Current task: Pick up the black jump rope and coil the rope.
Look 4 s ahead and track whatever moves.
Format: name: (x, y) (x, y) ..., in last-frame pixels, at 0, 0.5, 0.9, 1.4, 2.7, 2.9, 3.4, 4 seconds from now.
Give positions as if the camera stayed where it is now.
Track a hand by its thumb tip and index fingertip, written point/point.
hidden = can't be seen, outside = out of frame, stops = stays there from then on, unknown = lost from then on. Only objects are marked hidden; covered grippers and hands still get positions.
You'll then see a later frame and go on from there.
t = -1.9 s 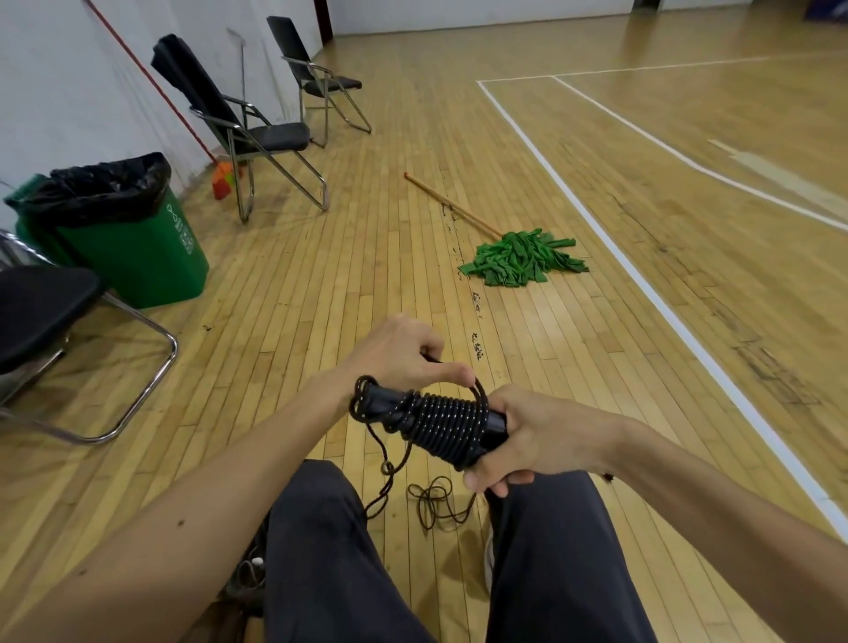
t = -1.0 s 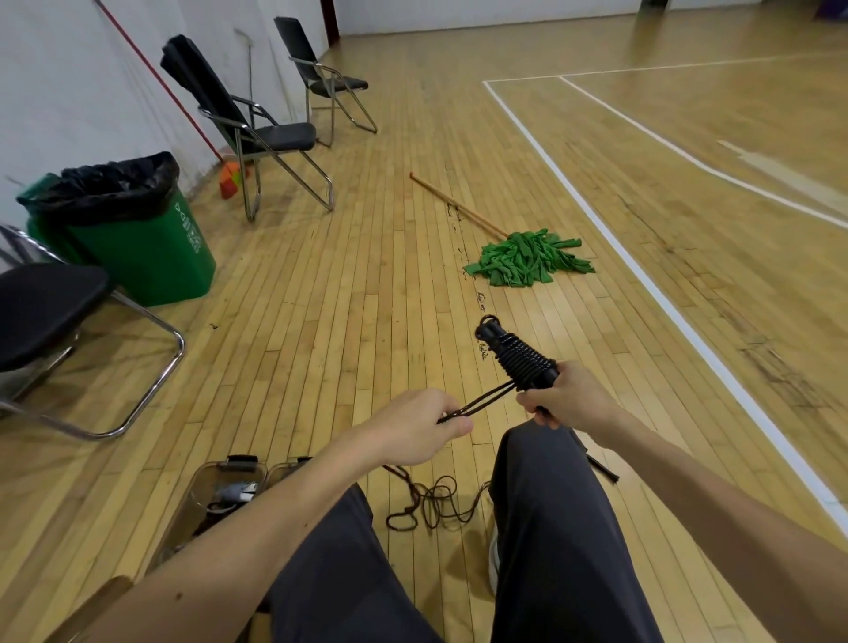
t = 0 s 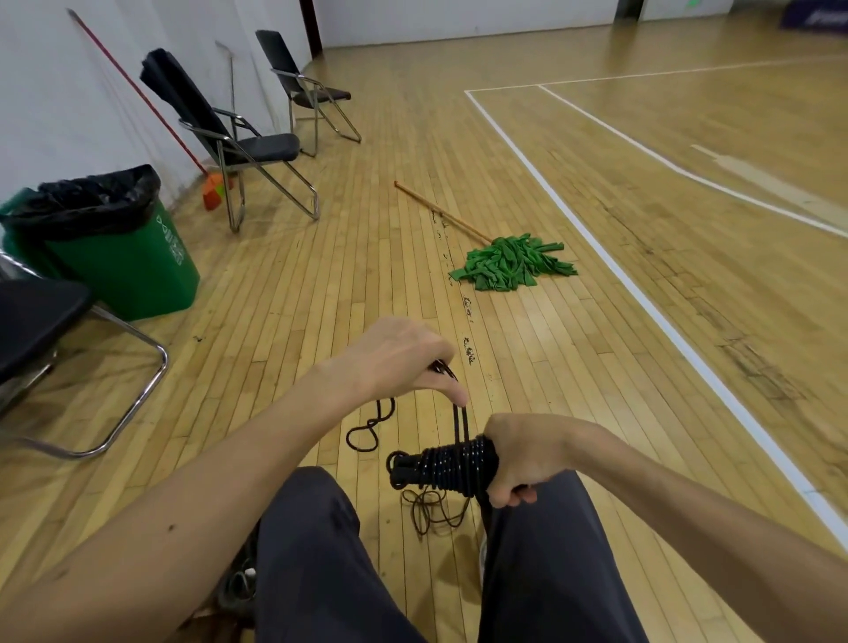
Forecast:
black jump rope: (453, 468) (429, 439) (444, 362) (465, 369) (419, 480) (408, 485) (430, 410) (457, 392)
left hand: (469, 399)/(425, 369) (459, 382)/(403, 399) (440, 377)/(432, 423) (453, 427)/(440, 450) (446, 416)/(430, 393) (455, 419)/(433, 406) (420, 430)/(419, 437) (438, 436)/(428, 456)
right hand: (497, 503)/(498, 495) (465, 477)/(473, 467) (459, 410)/(461, 398) (479, 405)/(483, 390) (469, 505)/(476, 495) (455, 514)/(465, 501) (451, 462)/(448, 447) (475, 436)/(476, 420)

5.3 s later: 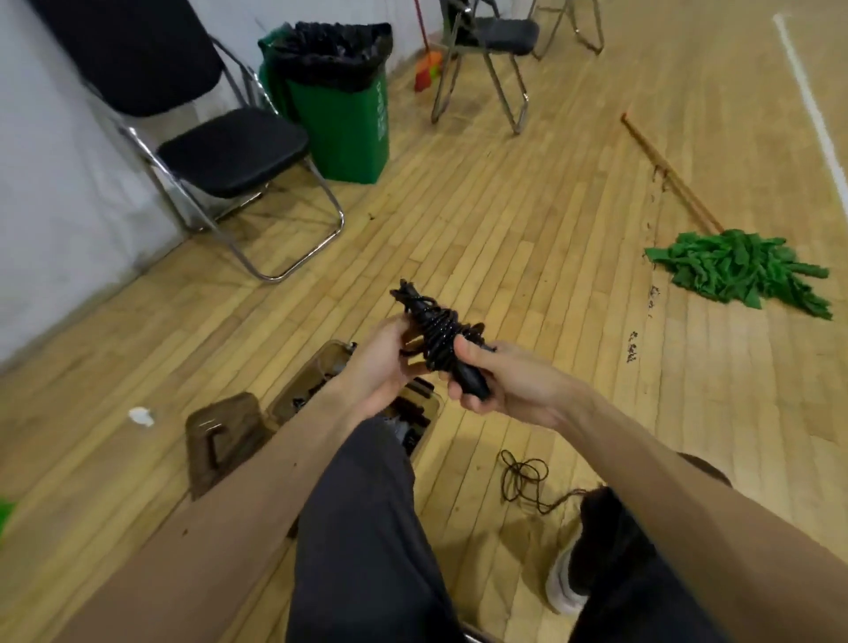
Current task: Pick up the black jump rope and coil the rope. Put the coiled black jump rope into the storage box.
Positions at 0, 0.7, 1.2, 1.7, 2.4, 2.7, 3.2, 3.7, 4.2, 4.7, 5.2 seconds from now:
black jump rope: (440, 337) (383, 396) (401, 414) hidden hidden hidden hidden hidden hidden hidden hidden
black jump rope with brownish cord: (530, 483) (530, 483) (530, 483) (530, 483) (630, 534) (641, 552) (724, 370) (637, 305) (653, 331) (612, 295) (694, 289)
left hand: (412, 313)/(448, 318) (381, 395)/(376, 411) (405, 406)/(392, 417) (572, 394)/(562, 401) (698, 540)/(684, 538) (689, 530)/(686, 534) (804, 364)/(782, 372) (773, 317)/(724, 235) (775, 192)/(751, 252) (779, 159)/(734, 250) (718, 299)/(747, 259)
right hand: (447, 339)/(437, 372) (368, 413)/(392, 400) (403, 416)/(403, 413) (582, 397)/(588, 403) (710, 543)/(721, 540) (692, 535)/(683, 534) (810, 344)/(775, 350) (693, 305)/(685, 292) (775, 360)/(716, 317) (815, 370)/(792, 385) (803, 324)/(793, 356)

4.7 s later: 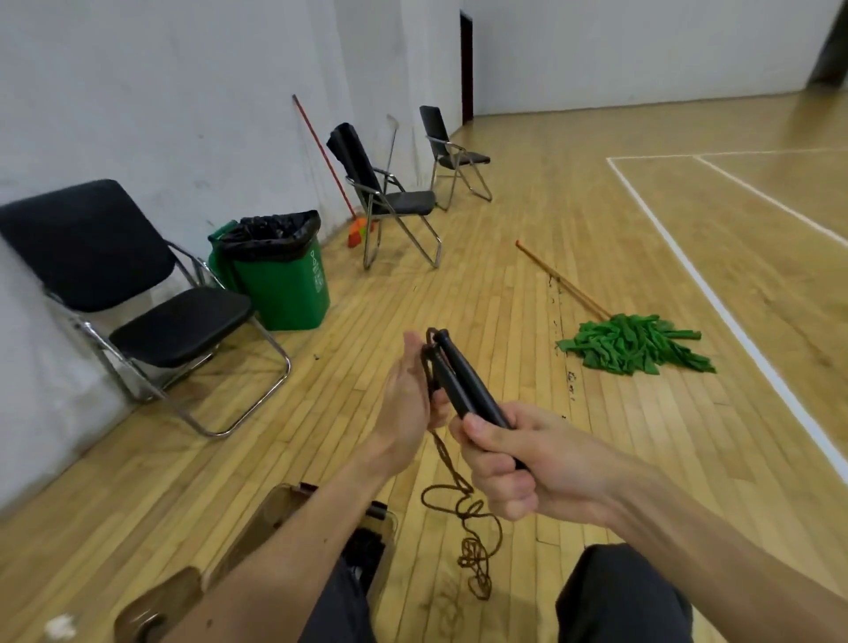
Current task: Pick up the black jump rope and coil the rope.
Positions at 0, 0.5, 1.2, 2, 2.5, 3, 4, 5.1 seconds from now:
black jump rope with brownish cord: (462, 395) (529, 377) (492, 456) (489, 421) (542, 396) (557, 412) (509, 478) (571, 434)
left hand: (432, 323)/(463, 362) (490, 389)/(502, 360) (510, 428)/(499, 420) (483, 412)/(494, 404) (519, 422)/(536, 433) (520, 415)/(519, 407) (553, 434)/(534, 456) (544, 473)/(518, 483)
right hand: (457, 428)/(464, 438) (509, 398)/(514, 419) (496, 473)/(506, 483) (490, 444)/(492, 366) (523, 406)/(518, 402) (544, 433)/(542, 426) (516, 503)/(534, 511) (563, 449)/(573, 463)

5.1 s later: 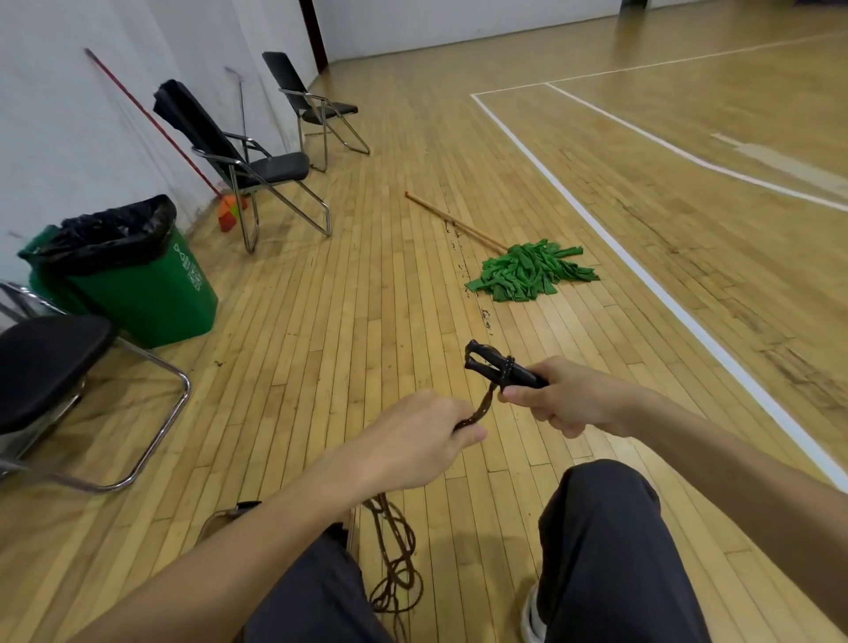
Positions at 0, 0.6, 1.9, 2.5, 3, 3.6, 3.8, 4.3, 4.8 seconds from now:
black jump rope with brownish cord: (501, 373) (482, 413) (508, 356) (533, 349) (534, 373) (498, 454) (484, 471) (479, 461) (468, 377)
left hand: (489, 426)/(467, 446) (486, 397)/(460, 402) (507, 391)/(512, 416) (532, 421)/(528, 437) (512, 418)/(509, 421) (505, 409)/(478, 385) (489, 413)/(452, 386) (492, 403)/(461, 394) (467, 383)/(466, 390)
right hand: (500, 395)/(512, 405) (485, 430)/(500, 451) (512, 423)/(524, 432) (535, 392)/(546, 390) (531, 403)/(539, 397) (524, 487)/(530, 476) (508, 505)/(512, 491) (496, 504)/(517, 488) (482, 421)/(502, 421)

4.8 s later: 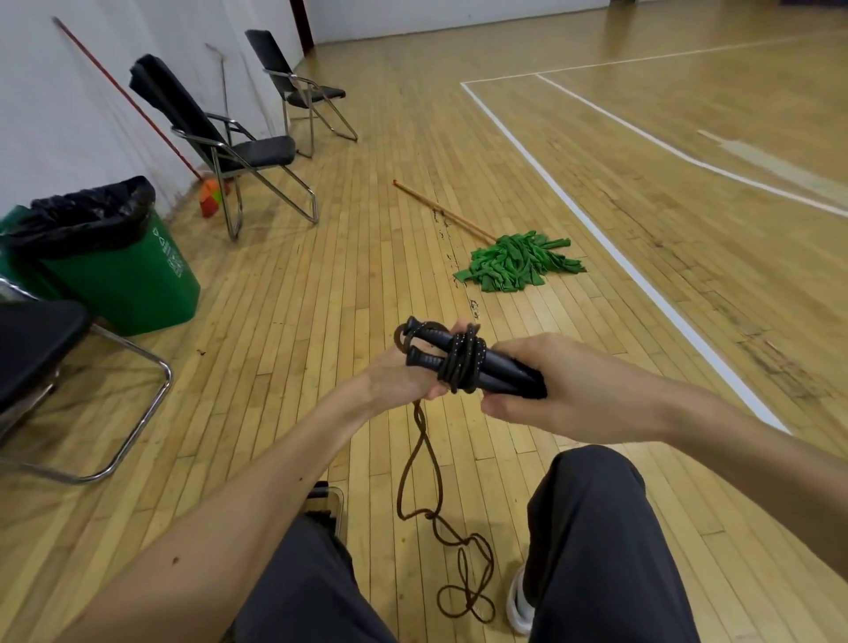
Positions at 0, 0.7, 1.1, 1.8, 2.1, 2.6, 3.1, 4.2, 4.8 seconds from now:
black jump rope with brownish cord: (464, 361) (467, 292) (492, 287) (462, 398) (431, 444) (402, 378) (435, 318) (410, 447) (380, 377)
left hand: (461, 368)/(461, 374) (465, 317)/(481, 366) (481, 357)/(481, 403) (453, 336)/(418, 325) (440, 345)/(417, 323) (405, 362)/(402, 357) (436, 365)/(434, 406) (438, 359)/(383, 344) (390, 351)/(366, 372)
right hand: (478, 404)/(498, 403) (477, 322)/(492, 334) (507, 311)/(514, 319) (488, 417)/(497, 416) (463, 463)/(483, 464) (423, 413)/(450, 417) (452, 357)/(466, 365) (443, 455)/(456, 457) (405, 410)/(428, 414)

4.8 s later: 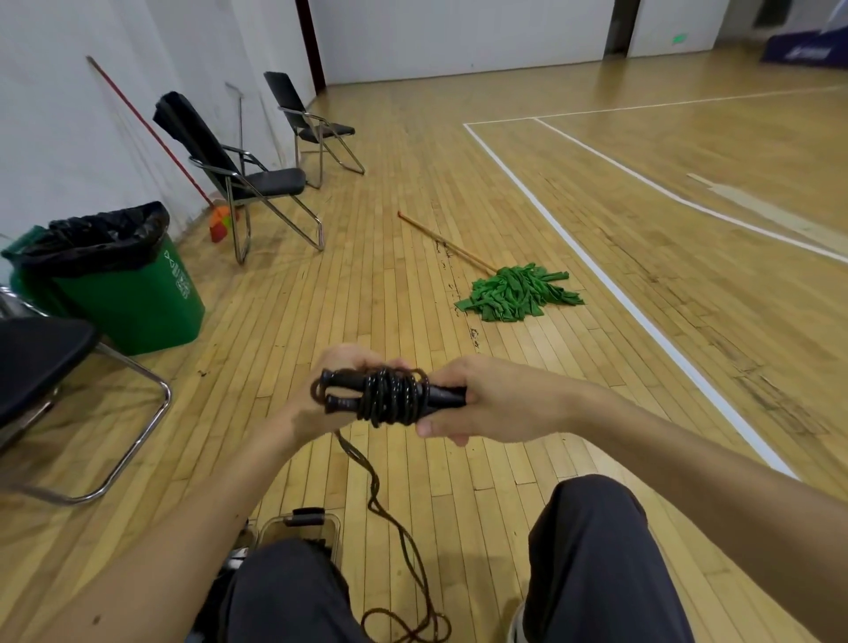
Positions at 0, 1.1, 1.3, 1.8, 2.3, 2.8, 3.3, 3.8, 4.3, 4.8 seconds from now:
black jump rope with brownish cord: (391, 396) (467, 353) (440, 437) (380, 428) (403, 347) (443, 418) (385, 406) (422, 357) (446, 362) (407, 483)
left hand: (399, 373)/(375, 393) (429, 389)/(427, 382) (422, 374)/(416, 373) (399, 398)/(386, 397) (412, 381)/(423, 434) (427, 409)/(416, 413) (394, 391)/(385, 389) (417, 411)/(406, 432) (414, 413)/(413, 403) (438, 375)/(397, 372)
right hand: (416, 427)/(438, 432) (492, 375)/(490, 369) (471, 451)/(478, 452) (401, 461)/(412, 459) (417, 390)/(427, 398) (468, 444)/(464, 438) (408, 445)/(418, 448) (433, 387)/(441, 396) (451, 385)/(457, 393) (433, 504)/(447, 515)

